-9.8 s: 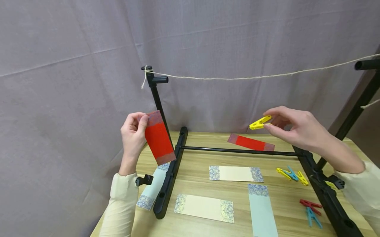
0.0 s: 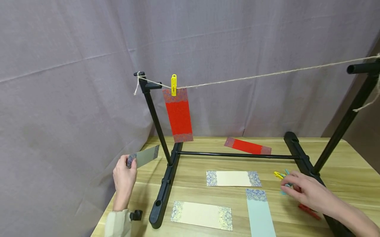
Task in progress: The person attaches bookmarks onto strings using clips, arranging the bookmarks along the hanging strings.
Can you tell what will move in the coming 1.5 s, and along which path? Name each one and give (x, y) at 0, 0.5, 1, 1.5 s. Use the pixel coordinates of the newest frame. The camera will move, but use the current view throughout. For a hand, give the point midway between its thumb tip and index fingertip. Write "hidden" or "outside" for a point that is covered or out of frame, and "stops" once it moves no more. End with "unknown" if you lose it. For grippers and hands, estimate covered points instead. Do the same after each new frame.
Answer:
light blue bookmark: (144, 157) (138, 161) (152, 155) (164, 152)
blue clothespin: (286, 189) (285, 178) (280, 159) (267, 156)
left hand: (140, 158) (132, 146) (142, 140) (155, 131)
right hand: (285, 188) (282, 172) (278, 160) (269, 153)

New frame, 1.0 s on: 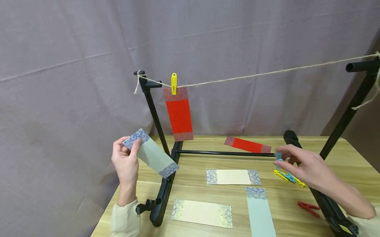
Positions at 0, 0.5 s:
light blue bookmark: (152, 154) (165, 150)
blue clothespin: (279, 157) (267, 154)
left hand: (142, 138) (155, 130)
right hand: (277, 158) (269, 151)

